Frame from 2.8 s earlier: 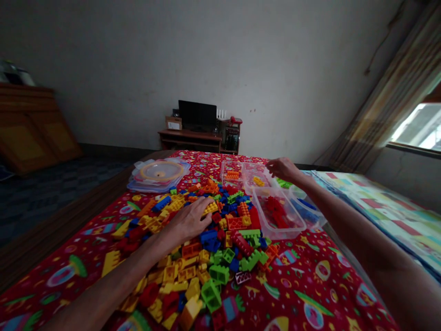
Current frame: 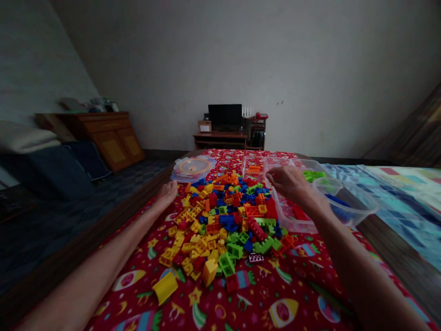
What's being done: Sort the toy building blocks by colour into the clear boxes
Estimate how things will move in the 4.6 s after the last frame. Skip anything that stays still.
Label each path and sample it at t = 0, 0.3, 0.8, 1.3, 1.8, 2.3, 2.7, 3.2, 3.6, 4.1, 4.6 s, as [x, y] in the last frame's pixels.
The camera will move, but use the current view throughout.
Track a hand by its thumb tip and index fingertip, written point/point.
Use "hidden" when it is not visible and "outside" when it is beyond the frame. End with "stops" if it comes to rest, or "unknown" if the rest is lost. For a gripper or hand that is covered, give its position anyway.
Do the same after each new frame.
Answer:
long orange block: hidden hidden hidden hidden [243, 192] [252, 185] [255, 180] hidden hidden hidden hidden
small orange block: hidden hidden hidden hidden hidden hidden hidden hidden [222, 178] [224, 168] hidden
right hand: [270, 177]/[274, 188] [267, 179]/[270, 189] [264, 187]/[264, 195] [245, 200]/[237, 199] [252, 189]/[246, 190] [262, 182]/[263, 188] [267, 176]/[268, 184] [249, 168]/[249, 176] [229, 180]/[227, 179] [231, 170]/[226, 166] [230, 183]/[231, 179]

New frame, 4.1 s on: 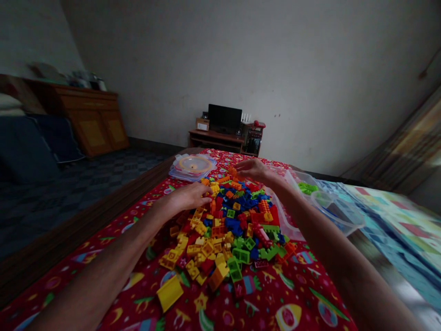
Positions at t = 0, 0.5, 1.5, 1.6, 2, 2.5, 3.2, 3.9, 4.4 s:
blue block: hidden hidden hidden hidden hidden [265, 184] [336, 200] [334, 210] [334, 210]
left hand: [210, 198]/[211, 196] [211, 199]/[211, 199] [221, 196]/[227, 189] [224, 198]/[232, 192] [223, 203]/[232, 199] [222, 203]/[226, 199] [223, 204]/[230, 195] [228, 196]/[232, 187] [230, 197]/[234, 187]
right hand: [240, 174]/[234, 169] [235, 186]/[235, 182] [237, 205]/[238, 202] [238, 205]/[239, 202] [248, 203]/[246, 201] [262, 188]/[258, 187] [339, 189]/[337, 194] [252, 204]/[248, 206] [249, 199]/[250, 200]

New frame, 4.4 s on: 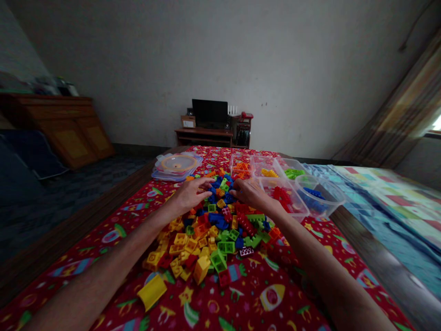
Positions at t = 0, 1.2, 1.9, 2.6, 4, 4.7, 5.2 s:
orange studded block: hidden hidden hidden [223, 195] [244, 153] hidden hidden
flat orange block: hidden hidden hidden hidden hidden [198, 192] [207, 197]
left hand: [212, 193]/[216, 182] [212, 200]/[220, 192] [208, 197]/[208, 194] [224, 193]/[218, 182] [195, 194]/[200, 191] [193, 193]/[196, 194] [202, 196]/[210, 190]
right hand: [233, 192]/[235, 193] [312, 169]/[308, 168] [247, 193]/[239, 189] [223, 188]/[215, 185] [242, 153]/[245, 152] [244, 197]/[240, 201] [242, 203]/[234, 200]

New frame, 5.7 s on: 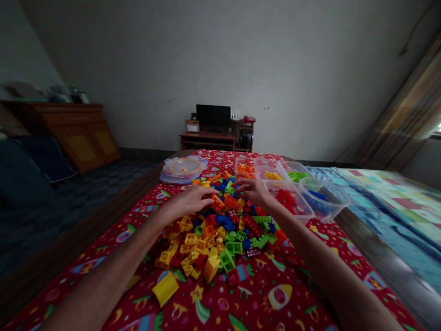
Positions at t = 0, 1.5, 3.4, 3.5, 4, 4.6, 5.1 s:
flat orange block: [218, 200] [220, 192] hidden hidden hidden hidden hidden
left hand: [213, 200]/[219, 195] [218, 191]/[220, 187] [204, 194]/[206, 185] [202, 192]/[207, 186] [197, 186]/[199, 184] [215, 178]/[212, 178] [217, 174]/[219, 173]
right hand: [241, 194]/[231, 186] [229, 194]/[225, 196] [250, 158]/[253, 159] [247, 158]/[250, 158] [244, 173]/[241, 181] [251, 172]/[248, 180] [248, 176]/[244, 183]

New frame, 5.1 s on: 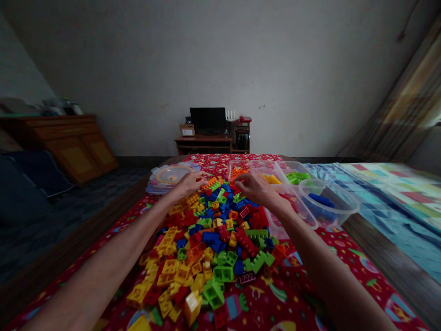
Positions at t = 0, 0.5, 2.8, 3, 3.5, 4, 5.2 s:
green block: hidden hidden hidden [209, 194] [213, 198] [232, 183] hidden
left hand: [207, 183]/[210, 181] [222, 202]/[222, 191] [179, 173]/[181, 170] [184, 177]/[188, 175] [196, 205]/[202, 199] [197, 200]/[205, 198] [219, 231]/[230, 225]
right hand: [239, 184]/[236, 191] [229, 203]/[226, 201] unknown

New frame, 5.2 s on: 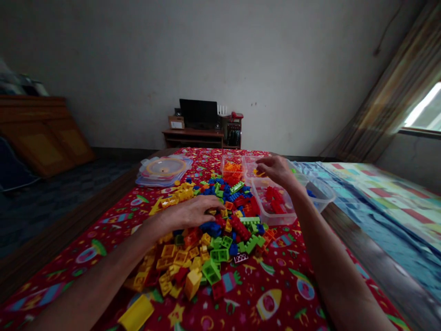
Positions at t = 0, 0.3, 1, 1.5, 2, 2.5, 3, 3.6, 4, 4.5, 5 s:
long green block: [237, 187] [237, 187] [231, 189] [243, 179] hidden hidden hidden hidden hidden hidden hidden
small green block: hidden hidden hidden hidden hidden [201, 197] [208, 190] [278, 155] hidden hidden hidden
left hand: [215, 219]/[225, 213] [210, 211]/[219, 207] [215, 204]/[216, 204] [216, 208]/[218, 203] [209, 198]/[211, 194] [200, 201]/[206, 196] [209, 195]/[211, 177] [202, 215]/[201, 213] [204, 215]/[201, 213] [208, 206]/[214, 199] [211, 213]/[216, 203]
right hand: [260, 167]/[254, 166] [244, 189]/[236, 188] [237, 190]/[241, 193] [253, 180]/[254, 185] [276, 162]/[273, 159] [218, 201]/[212, 201] [212, 199]/[203, 190] [274, 160]/[272, 155] [261, 164]/[258, 163] [232, 201]/[227, 199] [232, 199]/[222, 196]

